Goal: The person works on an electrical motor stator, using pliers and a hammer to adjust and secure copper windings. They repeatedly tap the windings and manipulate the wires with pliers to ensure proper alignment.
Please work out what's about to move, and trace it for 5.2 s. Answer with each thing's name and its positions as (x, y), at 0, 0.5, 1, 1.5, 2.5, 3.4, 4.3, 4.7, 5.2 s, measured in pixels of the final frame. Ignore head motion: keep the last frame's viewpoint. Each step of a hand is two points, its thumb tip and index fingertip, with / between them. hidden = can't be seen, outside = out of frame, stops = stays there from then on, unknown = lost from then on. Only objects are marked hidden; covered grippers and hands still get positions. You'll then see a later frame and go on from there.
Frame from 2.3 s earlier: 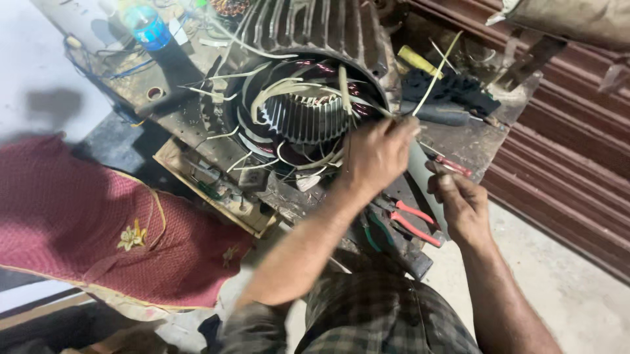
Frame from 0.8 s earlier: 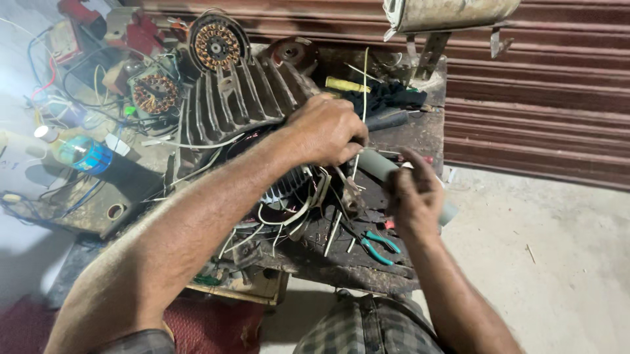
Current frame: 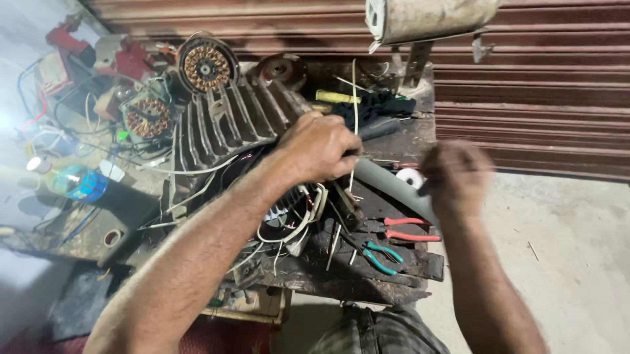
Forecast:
dark metal scraper blade: (425, 187) (434, 188) (429, 186) (420, 177) (379, 191) (408, 190) (412, 199) (413, 202) (415, 220)
sleeved copper lead wire: (364, 156) (368, 159) (373, 157) (372, 156) (370, 168) (355, 167) (371, 159) (358, 166) (357, 169)
left hand: (356, 166)/(353, 159) (358, 168)/(357, 158) (359, 163)/(359, 154) (358, 165)/(359, 159) (353, 167)/(364, 162) (345, 174)/(351, 168) (356, 153)/(367, 153) (347, 171)/(354, 164) (347, 173)/(352, 168)
right hand: (443, 147)/(439, 151) (460, 149)/(451, 148) (432, 159)/(433, 144) (420, 162)/(419, 147) (377, 175)/(373, 155) (404, 186)/(414, 166) (410, 182)/(423, 166) (395, 195)/(408, 194) (396, 211)/(428, 211)

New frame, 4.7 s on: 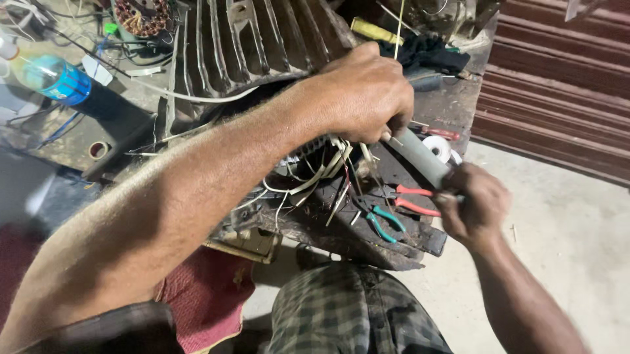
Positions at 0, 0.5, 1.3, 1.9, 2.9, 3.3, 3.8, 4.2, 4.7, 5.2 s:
dark metal scraper blade: (451, 195) (447, 214) (452, 183) (407, 134) (419, 138) (453, 196) (396, 203) (398, 155) (398, 146) (446, 144)
sleeved copper lead wire: (396, 140) (394, 144) (407, 127) (391, 129) (402, 135) (406, 147) (404, 149) (404, 148) (398, 148) (401, 156)
left hand: (381, 143)/(391, 136) (382, 146)/(388, 141) (400, 121)/(403, 114) (376, 127)/(388, 127) (381, 131)/(398, 129) (392, 149)/(398, 142) (388, 150)/(399, 145) (379, 145)/(391, 143) (384, 153)/(391, 142) (386, 148)/(399, 138)
right hand: (432, 182)/(447, 183) (427, 199)/(465, 207) (463, 178)/(460, 162) (411, 140)/(412, 135) (431, 149)/(433, 140) (470, 170)/(468, 154) (420, 155)/(409, 132) (404, 152)/(420, 120) (397, 151)/(408, 162) (412, 148)/(424, 149)

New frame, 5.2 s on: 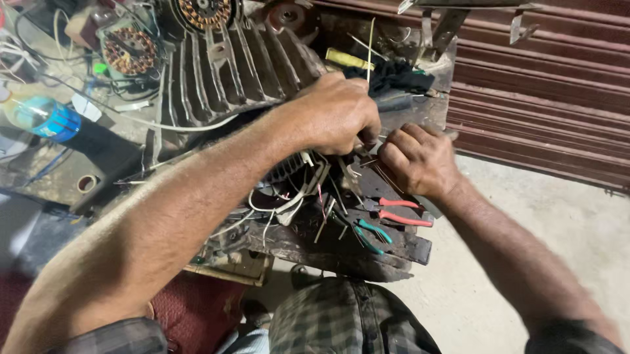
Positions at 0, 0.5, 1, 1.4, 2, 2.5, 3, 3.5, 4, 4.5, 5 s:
dark metal scraper blade: (413, 146) (415, 136) (435, 179) (402, 157) (397, 146) (397, 138) (396, 129) (377, 125) (426, 144) (418, 155) (445, 204)
sleeved copper lead wire: (372, 159) (369, 154) (387, 135) (398, 142) (385, 134) (396, 125) (391, 130) (379, 127) (387, 132) (385, 137) (382, 154)
left hand: (357, 152)/(369, 143) (364, 152)/(368, 145) (378, 128)/(385, 129) (379, 136)/(386, 127) (376, 134)/(377, 128) (392, 143)/(383, 118) (380, 138)/(376, 124) (367, 131)/(370, 120) (367, 127)/(364, 123) (370, 135)/(367, 128) (375, 156)/(369, 140)
right hand: (384, 152)/(394, 151) (383, 148)/(392, 145) (438, 178)/(431, 171) (422, 164)/(414, 122) (414, 133)/(398, 150) (397, 105)/(397, 114) (393, 138)/(399, 124) (388, 137)/(388, 118) (431, 128)/(433, 107) (415, 144)/(420, 122) (476, 165)/(466, 159)

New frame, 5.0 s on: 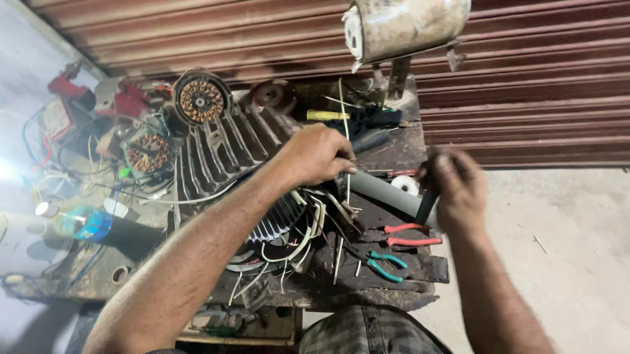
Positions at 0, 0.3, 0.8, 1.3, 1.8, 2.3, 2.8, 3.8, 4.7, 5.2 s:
dark metal scraper blade: (428, 200) (415, 223) (400, 227) (382, 216) (409, 225) (392, 235) (391, 230) (365, 169) (428, 178) (353, 166)
sleeved copper lead wire: (358, 169) (343, 173) (343, 173) (363, 176) (345, 172) (323, 176) (326, 179) (351, 162) (352, 163) (344, 168)
left hand: (355, 174)/(348, 163) (348, 163)/(345, 145) (371, 220)/(368, 195) (360, 179)/(364, 164) (360, 173)/(361, 162) (356, 185)/(354, 172) (354, 188)/(355, 174) (355, 178)/(361, 165) (340, 176)/(348, 171) (348, 174)/(350, 169)
right hand: (441, 159)/(432, 157) (419, 198)/(413, 190) (394, 202)/(386, 186) (371, 178)/(365, 159) (409, 181)/(403, 160) (403, 189)/(401, 172) (416, 187)/(414, 173) (377, 177)/(367, 165) (430, 183)/(424, 182) (366, 163)/(362, 157)

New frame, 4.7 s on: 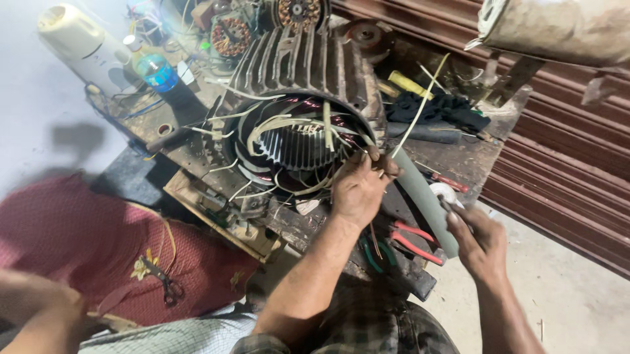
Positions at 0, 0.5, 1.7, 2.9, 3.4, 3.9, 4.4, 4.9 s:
dark metal scraper blade: (453, 210) (381, 155) hidden (433, 212) (477, 242) (440, 237) (440, 244) (427, 229)
sleeved copper lead wire: (374, 149) (369, 152) (380, 151) (367, 148) (365, 152) (371, 164) (380, 171) (390, 161)
left hand: (364, 159)/(374, 157) (375, 162)/(381, 158) (381, 160)/(387, 155) (381, 159)/(384, 156) (381, 164)/(385, 159) (358, 174)/(366, 167) (374, 187)/(381, 180) (388, 175)/(403, 161)
right hand: (452, 216)/(447, 212) (395, 160)/(395, 152) (429, 150)/(430, 149) (458, 164)/(459, 155) (513, 201)/(512, 198) (440, 238)/(440, 231) (441, 235)/(436, 229) (429, 234)/(425, 229)

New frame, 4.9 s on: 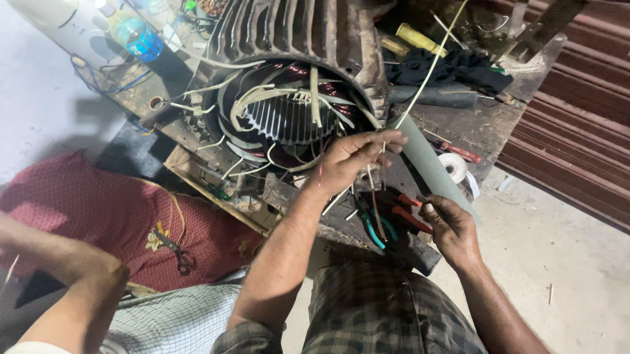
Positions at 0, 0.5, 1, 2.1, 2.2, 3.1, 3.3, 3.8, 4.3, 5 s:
dark metal scraper blade: (425, 202) (432, 203) (431, 212) (426, 174) (461, 179) (418, 174) (465, 190) (408, 189) (398, 191) (335, 116)
sleeved copper lead wire: (382, 132) (380, 121) (381, 122) (385, 122) (384, 125) (383, 121) (383, 120) (368, 115) (368, 115) hidden
left hand: (379, 148)/(396, 132) (400, 139)/(401, 117) (403, 130)/(394, 128) (390, 125)/(391, 116) (389, 127)/(390, 118) (387, 124)/(387, 115) (386, 124)/(387, 115) (344, 145)/(350, 137) (276, 110)/(282, 96) (301, 102)/(310, 94)
right hand: (428, 208)/(424, 202) (434, 202)/(427, 195) (431, 202)/(427, 196) (457, 125)/(450, 127) (495, 129)/(483, 128) (436, 126)/(432, 131) (500, 146)/(498, 144) (408, 197)/(406, 191) (423, 170)/(418, 157) (336, 128)/(350, 121)

